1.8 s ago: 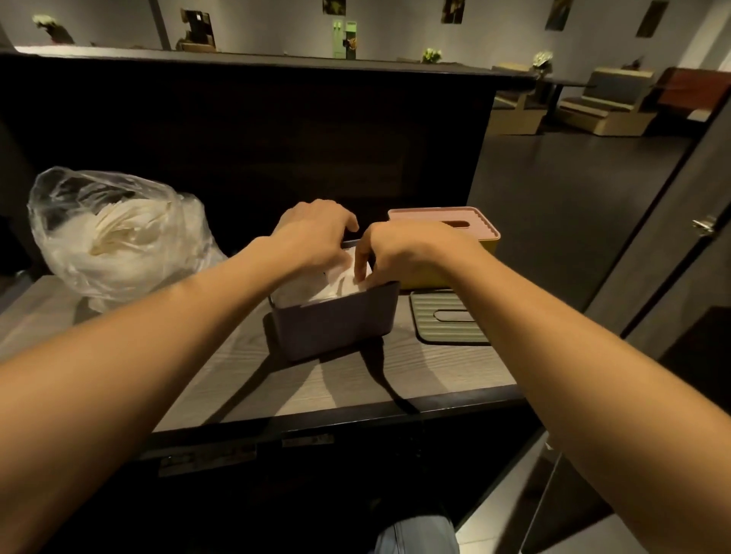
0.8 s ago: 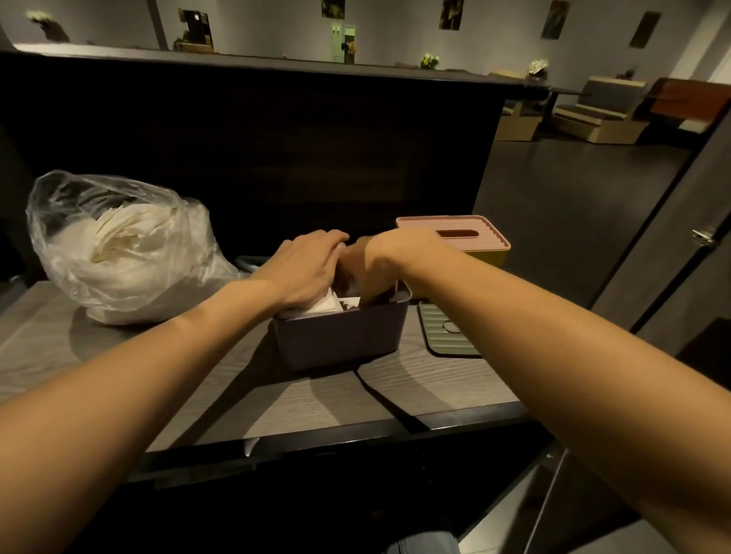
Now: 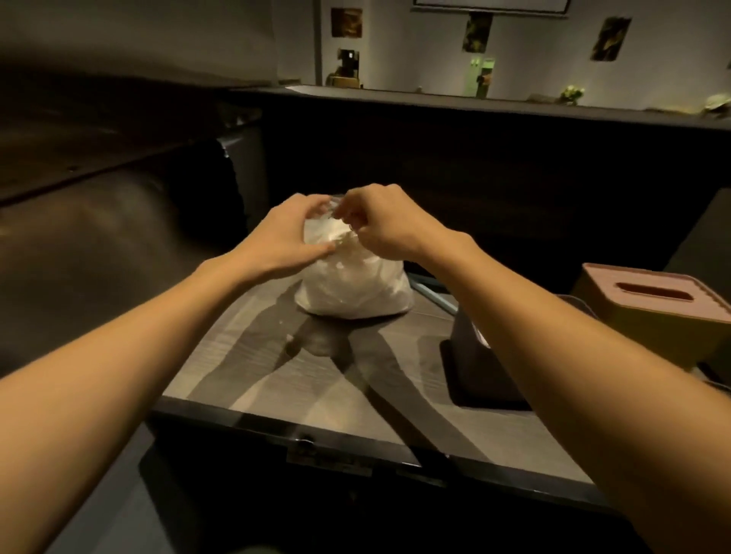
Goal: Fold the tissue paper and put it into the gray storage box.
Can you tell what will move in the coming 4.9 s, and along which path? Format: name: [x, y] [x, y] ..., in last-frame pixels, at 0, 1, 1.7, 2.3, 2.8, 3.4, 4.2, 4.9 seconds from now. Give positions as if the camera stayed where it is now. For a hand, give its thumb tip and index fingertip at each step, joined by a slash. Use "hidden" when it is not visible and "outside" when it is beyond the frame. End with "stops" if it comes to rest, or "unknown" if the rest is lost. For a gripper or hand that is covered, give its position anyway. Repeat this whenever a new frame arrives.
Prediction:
stack of folded white tissues: hidden [340, 200] [341, 328] [291, 307] [347, 331] [348, 327] [340, 336] [351, 343]
left hand: [336, 250]/[329, 202] [344, 214]/[347, 210] [342, 325]/[341, 307] [304, 312]/[298, 296] [347, 322]/[361, 313] [358, 342]/[354, 320] [337, 317]/[345, 313] [351, 331]/[363, 325]
right hand: [354, 230]/[336, 207] [357, 181]/[352, 166] [380, 308]/[366, 300] [393, 317]/[386, 315] [370, 320]/[373, 319] [395, 309]/[391, 309] [380, 317]/[377, 301] [369, 326]/[376, 314]

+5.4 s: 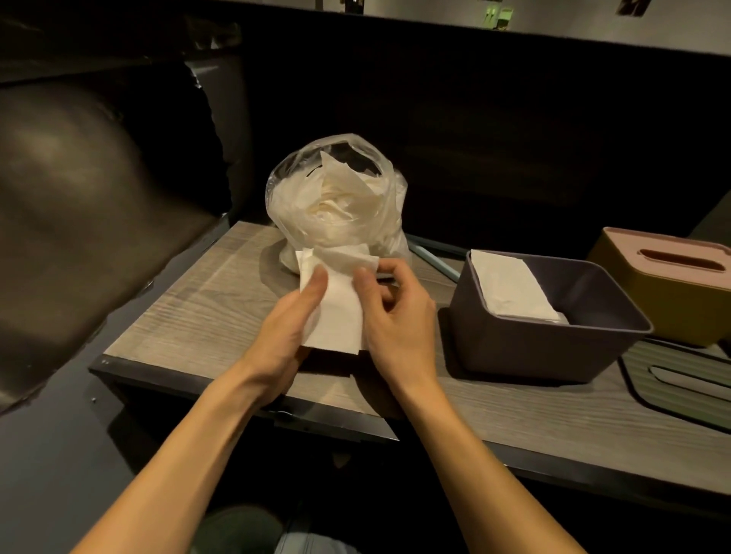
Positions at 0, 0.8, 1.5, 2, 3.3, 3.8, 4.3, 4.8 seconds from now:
stack of folded white tissues: [336, 297] [341, 303] [344, 303] [352, 306] [595, 274] [550, 300] [548, 312] [566, 315]
left hand: [324, 268]/[360, 277] [325, 309]/[309, 258] [314, 307]/[315, 258] [333, 310]/[303, 256] [581, 228]/[595, 182] [573, 275]/[610, 233] [557, 266]/[557, 261] [535, 232]/[537, 227]
right hand: [360, 266]/[359, 272] [357, 310]/[363, 273] [364, 313]/[368, 273] [380, 300]/[373, 279] [621, 291]/[638, 254] [584, 300]/[571, 273] [565, 314]/[552, 288] [563, 256]/[563, 241]

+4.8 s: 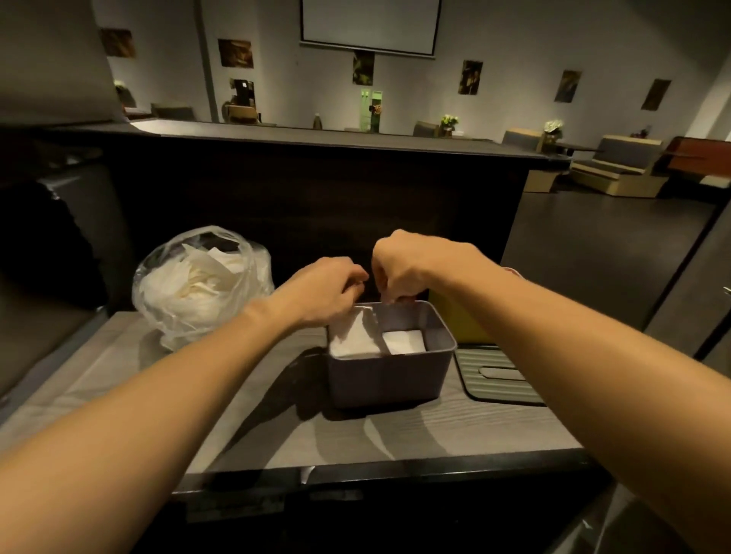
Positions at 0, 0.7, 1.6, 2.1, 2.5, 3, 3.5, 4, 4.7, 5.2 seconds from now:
stack of folded white tissues: hidden hidden [187, 263] [208, 231] [206, 307] [211, 359] [193, 375] [210, 389] [193, 379] [176, 378]
left hand: [364, 283]/[369, 278] [181, 291]/[187, 268] [174, 284]/[161, 228] [204, 266]/[160, 223] [208, 304]/[211, 302] [202, 353]/[223, 347] [194, 359]/[209, 346] [215, 359]/[237, 351] [181, 350]/[213, 345] [203, 369]/[203, 344]
right hand: [385, 297]/[382, 287] [206, 284]/[218, 235] [189, 264]/[198, 263] [212, 229]/[218, 229] [219, 290]/[216, 278] [245, 346]/[240, 340] [290, 338]/[277, 318] [228, 353]/[223, 346] [264, 339]/[258, 319] [240, 355]/[238, 335]

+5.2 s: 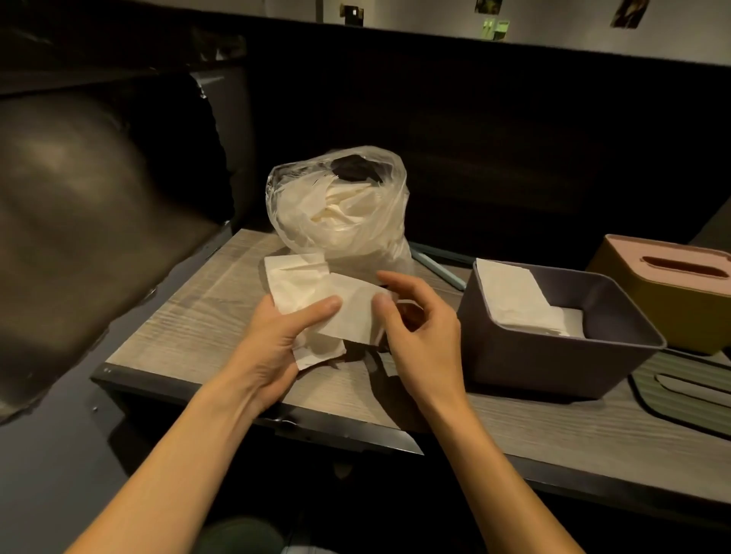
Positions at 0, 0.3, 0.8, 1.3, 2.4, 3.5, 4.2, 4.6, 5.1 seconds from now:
stack of folded white tissues: [311, 308] [301, 308] [329, 320] [308, 302] [305, 302] [317, 306] [311, 305] [336, 319] [334, 320]
small bunch of white tissues: hidden hidden hidden hidden hidden [338, 211] [391, 289] hidden hidden
left hand: [340, 306]/[336, 278] [304, 277]/[330, 276] [329, 283]/[353, 282] [306, 275]/[333, 273] [299, 275]/[322, 270] [315, 281]/[336, 279] [298, 272]/[339, 273] [324, 277]/[351, 285] [339, 298]/[353, 292]
right hand: [379, 298]/[378, 275] [390, 303]/[377, 279] [338, 282]/[347, 233] [323, 310]/[333, 274] [315, 196]/[306, 187] [364, 189]/[349, 177] [422, 265]/[408, 260] [362, 281]/[366, 271] [351, 247]/[350, 242]

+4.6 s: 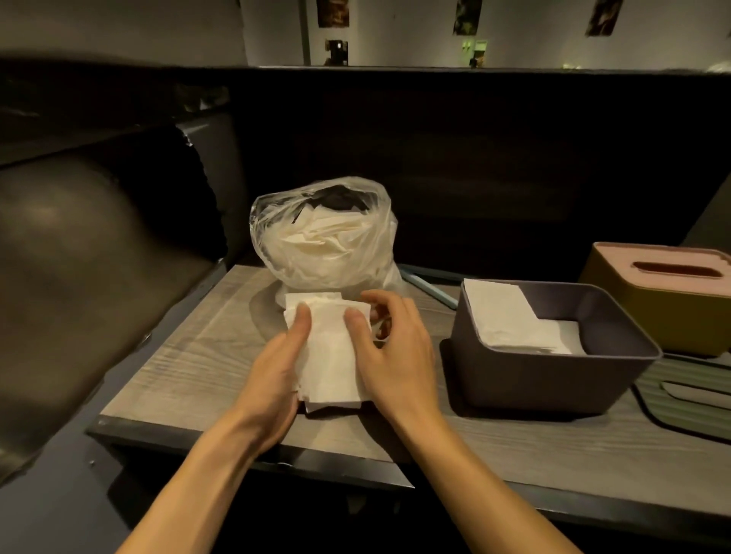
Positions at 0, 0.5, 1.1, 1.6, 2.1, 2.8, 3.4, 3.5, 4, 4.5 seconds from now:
stack of folded white tissues: [329, 351] [326, 352] [323, 349] [323, 350] [322, 345] [318, 347] [319, 346] [320, 346] [318, 355] [304, 327]
crumpled bunch of white tissues: hidden hidden hidden [312, 224] [323, 226] [325, 168] [322, 244] [333, 233] [330, 286] [332, 358]
left hand: [313, 310]/[342, 314] [329, 330]/[344, 322] [322, 325]/[334, 324] [321, 326]/[334, 326] [320, 325]/[336, 326] [317, 320]/[332, 317] [315, 320]/[336, 313] [317, 320]/[335, 314] [308, 323]/[324, 313] [299, 332]/[331, 313]
right hand: [352, 310]/[356, 300] [337, 279]/[335, 273] [303, 217]/[330, 202] [333, 215]/[330, 228] [342, 198]/[348, 226] [362, 130]/[346, 117] [350, 204]/[339, 186] [361, 182]/[346, 166] [326, 293]/[323, 275] [368, 318]/[365, 287]

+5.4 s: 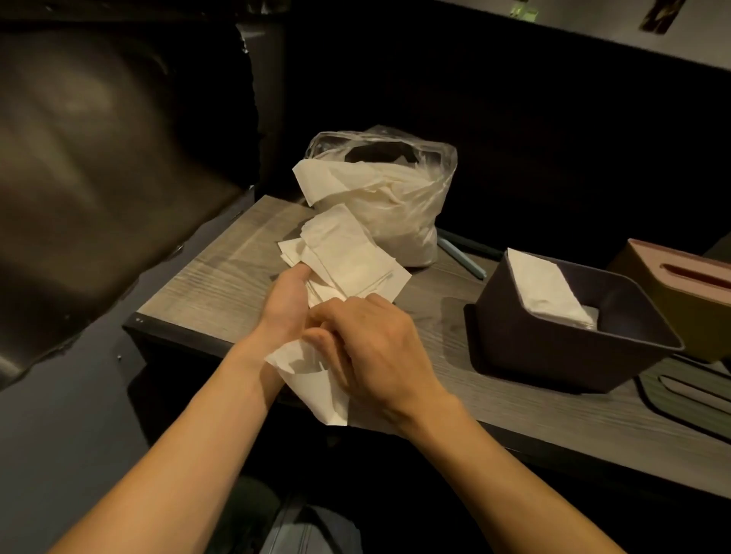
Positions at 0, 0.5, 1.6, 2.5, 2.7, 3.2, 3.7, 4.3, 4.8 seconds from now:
stack of folded white tissues: [340, 263] [347, 264] [366, 288] [350, 277] [341, 274] [354, 281] [386, 270] [399, 289] [400, 289]
crumpled bunch of white tissues: [311, 383] [341, 389] hidden hidden hidden hidden hidden hidden hidden
left hand: [320, 264]/[332, 266] [337, 270]/[363, 274] [370, 281]/[376, 261] [339, 244]/[361, 247] [329, 241]/[352, 240] [330, 230]/[370, 240] [372, 270]/[369, 247] [401, 284]/[377, 226] [409, 280]/[362, 218]
right hand: [311, 318]/[322, 319] [324, 303]/[323, 313] [396, 233]/[387, 229] [391, 282]/[386, 265] [399, 294]/[395, 285] [382, 244]/[376, 249] [414, 277]/[423, 254] [407, 310]/[439, 239] [406, 316]/[439, 240]

